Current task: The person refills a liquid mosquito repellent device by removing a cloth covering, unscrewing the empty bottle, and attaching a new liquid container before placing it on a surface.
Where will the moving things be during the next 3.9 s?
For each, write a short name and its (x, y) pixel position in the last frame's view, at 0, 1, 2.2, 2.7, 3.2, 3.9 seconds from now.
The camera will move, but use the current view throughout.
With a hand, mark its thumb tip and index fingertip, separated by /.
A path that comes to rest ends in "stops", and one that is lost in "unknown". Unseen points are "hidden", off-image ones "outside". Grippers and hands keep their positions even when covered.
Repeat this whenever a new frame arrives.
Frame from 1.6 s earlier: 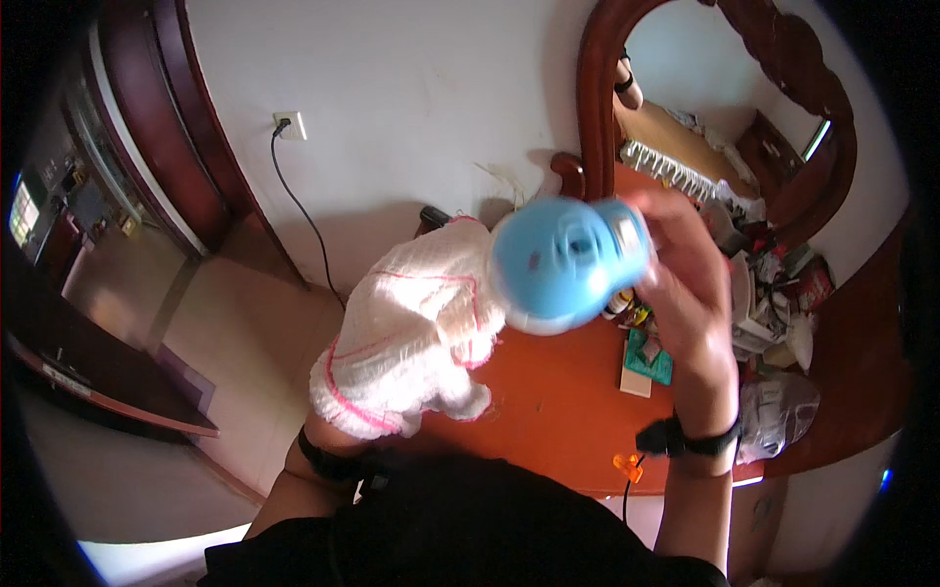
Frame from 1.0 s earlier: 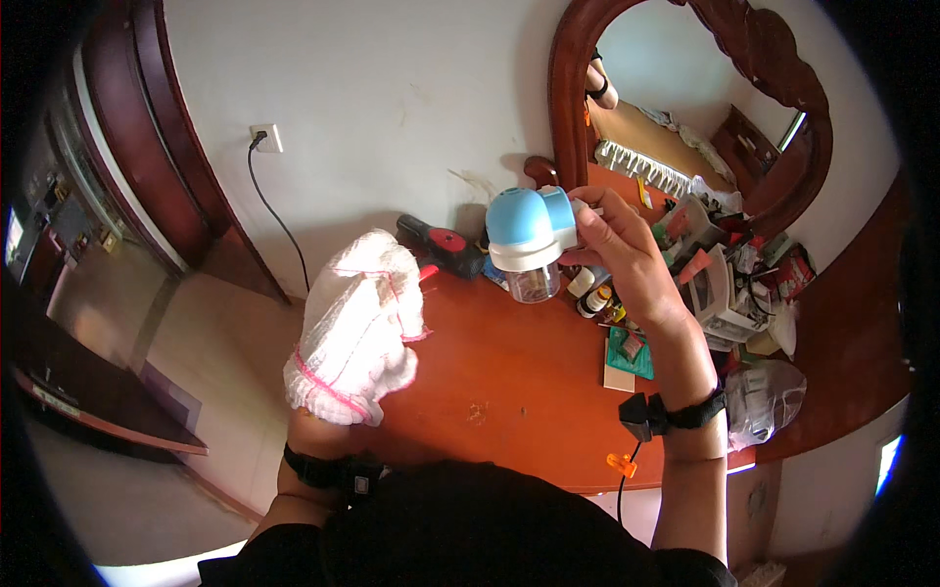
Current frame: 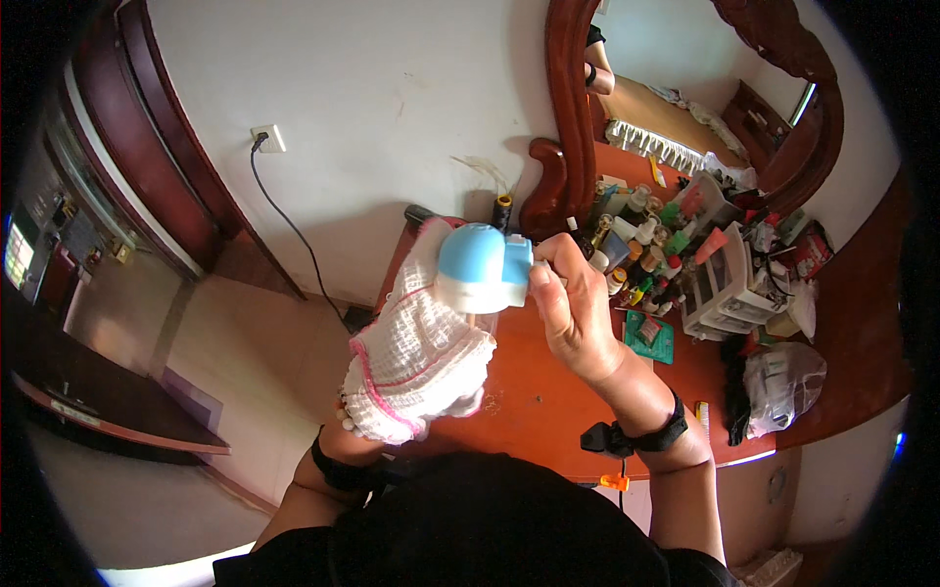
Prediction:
blue and white plug-in mosquito repellent device: (482, 271) (489, 280) (474, 362) (462, 410) (459, 409) (468, 371)
white cloth with pink trim: (413, 349) (409, 357) (386, 332) (406, 354) (400, 349) (380, 331)
left hand: (495, 356)/(487, 283) (504, 370)/(492, 253) (483, 348)/(475, 297) (498, 415)/(506, 352) (483, 404)/(484, 352) (464, 337)/(471, 312)
right hand: (522, 279)/(534, 268) (508, 320)/(542, 281) (489, 399)/(512, 342) (498, 427)/(505, 385) (487, 428)/(494, 376) (495, 414)/(507, 343)

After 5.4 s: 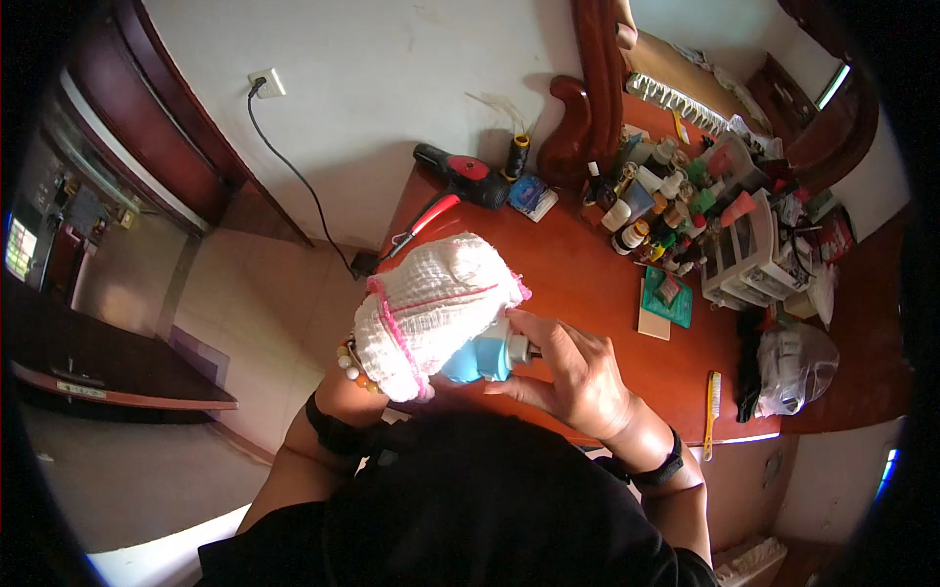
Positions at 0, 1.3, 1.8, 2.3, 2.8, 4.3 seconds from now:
blue and white plug-in mosquito repellent device: (483, 357) (530, 300) (530, 303) (497, 337) (503, 364) (521, 317)
white cloth with pink trim: (432, 308) (460, 313) (441, 317) (424, 300) (431, 345) (429, 326)
left hand: (501, 357)/(513, 301) (540, 325)/(545, 256) (488, 308)/(492, 266) (507, 358)/(510, 286) (483, 326)/(508, 324) (514, 358)/(528, 286)
right hand: (494, 393)/(516, 315) (514, 326)/(532, 286) (509, 327)/(539, 282) (507, 375)/(526, 307) (520, 393)/(538, 253) (525, 367)/(534, 279)

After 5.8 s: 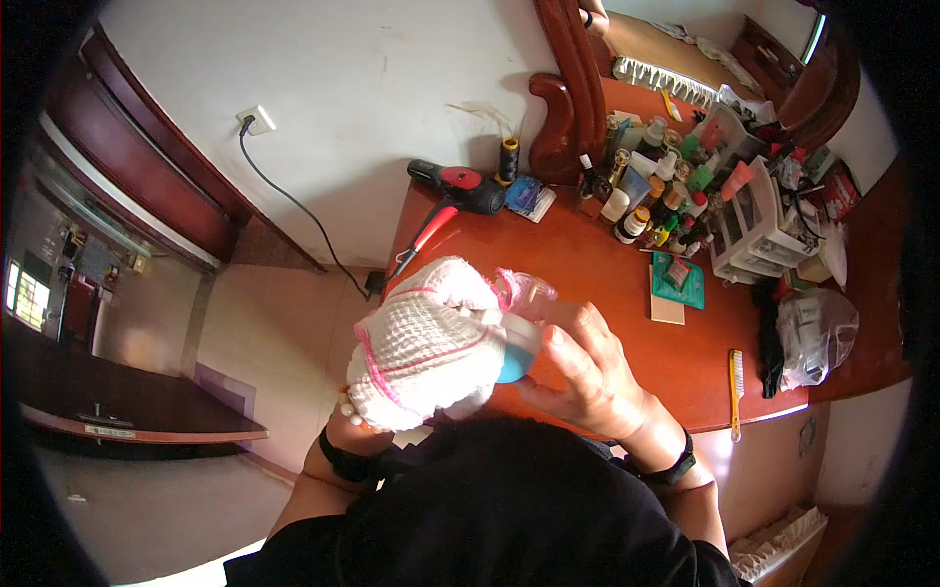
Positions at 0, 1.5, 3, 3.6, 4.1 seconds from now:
blue and white plug-in mosquito repellent device: (519, 345) (523, 332) (529, 341) (534, 325) (539, 329)
left hand: (498, 355)/(495, 320) (486, 353)/(498, 299) (503, 343)/(511, 288) (507, 366)/(498, 282) (527, 376)/(520, 298)
right hand: (523, 377)/(525, 321) (508, 385)/(542, 287) (526, 397)/(537, 294) (560, 358)/(524, 298) (554, 380)/(537, 291)

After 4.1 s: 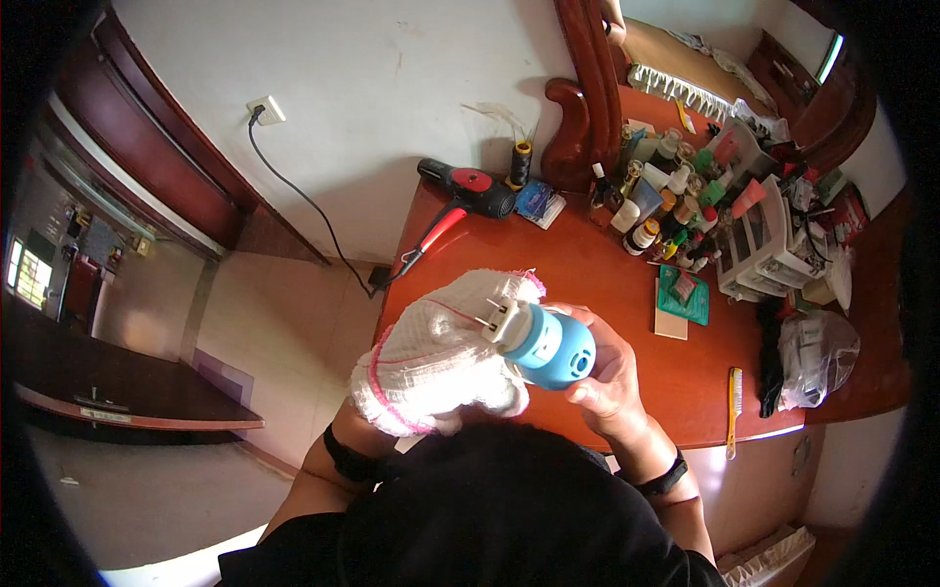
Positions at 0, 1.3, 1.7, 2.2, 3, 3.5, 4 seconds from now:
white cloth with pink trim: (435, 352) (409, 338) (440, 349) (433, 361) (442, 342) (449, 356) (441, 345)
left hand: (530, 391)/(527, 311) (491, 374)/(509, 319) (498, 387)/(506, 335) (498, 381)/(502, 343) (502, 336)/(491, 290) (529, 366)/(518, 314) (487, 375)/(480, 296)
right hand: (558, 399)/(545, 304) (549, 398)/(547, 303) (548, 411)/(538, 319) (594, 356)/(528, 334) (547, 400)/(554, 307) (603, 353)/(543, 323) (527, 413)/(566, 312)

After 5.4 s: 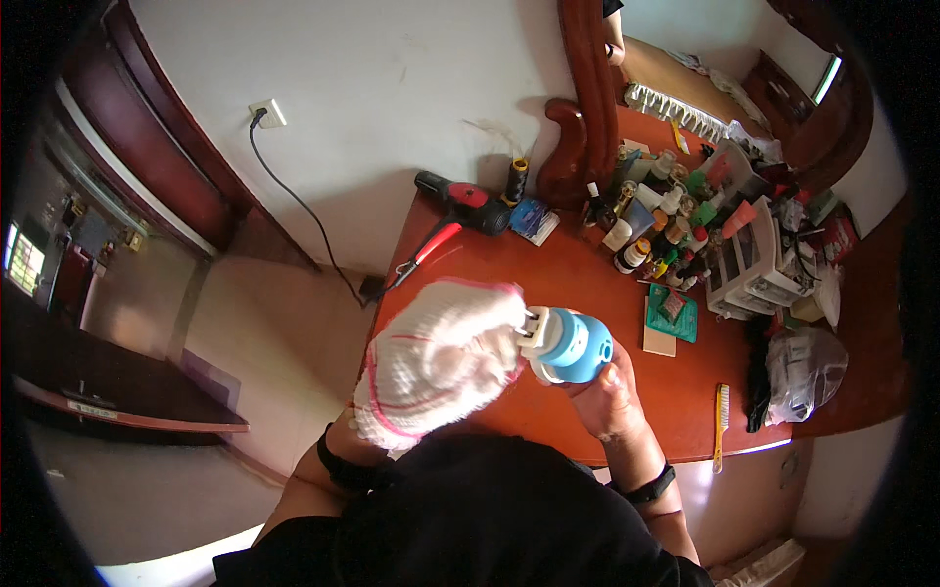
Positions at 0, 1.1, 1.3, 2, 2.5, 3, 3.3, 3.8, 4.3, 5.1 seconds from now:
blue and white plug-in mosquito repellent device: (568, 346) (580, 339) (579, 344) (558, 358) (554, 363) (569, 375) (606, 388) (664, 432) (662, 501) outside
white cloth with pink trim: (435, 357) (443, 359) (409, 329) (456, 353) (459, 353) (469, 353) (499, 362) (616, 408) (637, 457) outside
left hand: (500, 371)/(512, 323) (498, 334)/(520, 303) (472, 309)/(497, 317) (503, 367)/(521, 329) (504, 375)/(521, 323) (499, 382)/(527, 342) (545, 387)/(558, 347) (639, 438)/(661, 389) (663, 498)/(675, 465) outside
right hand: (609, 372)/(558, 315) (617, 367)/(571, 310) (614, 375)/(573, 311) (575, 387)/(555, 324) (522, 403)/(555, 331) (551, 396)/(569, 347) (612, 402)/(608, 362) (626, 439)/(684, 402) (628, 506)/(684, 482) outside

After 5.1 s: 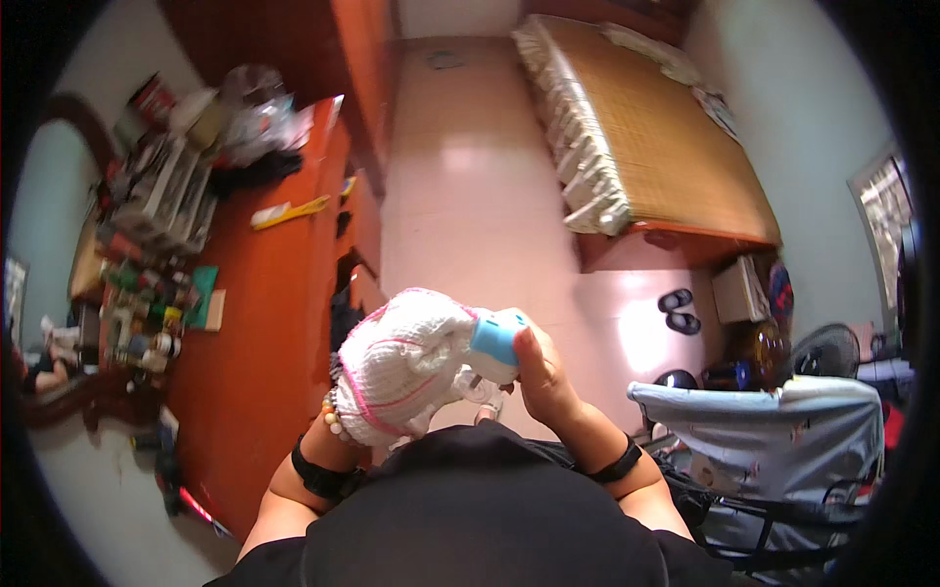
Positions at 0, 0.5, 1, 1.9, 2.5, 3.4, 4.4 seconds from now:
blue and white plug-in mosquito repellent device: (496, 346) (653, 279) (653, 206) (759, 264) (778, 283) (792, 284) (815, 269)
white cloth with pink trim: (404, 362) (584, 243) (618, 163) (761, 221) (776, 227) (773, 224) (776, 242)
left hand: (462, 375)/(471, 327) (626, 245)/(620, 232) (647, 189)/(650, 177) (773, 236)/(769, 246) (772, 240)/(790, 260) (776, 246)/(775, 244) (773, 255)/(785, 268)
right hand: (518, 331)/(488, 327) (682, 278)/(639, 273) (649, 207)/(657, 207) (750, 250)/(761, 262) (788, 286)/(771, 282) (803, 294)/(787, 284) (808, 254)/(817, 278)

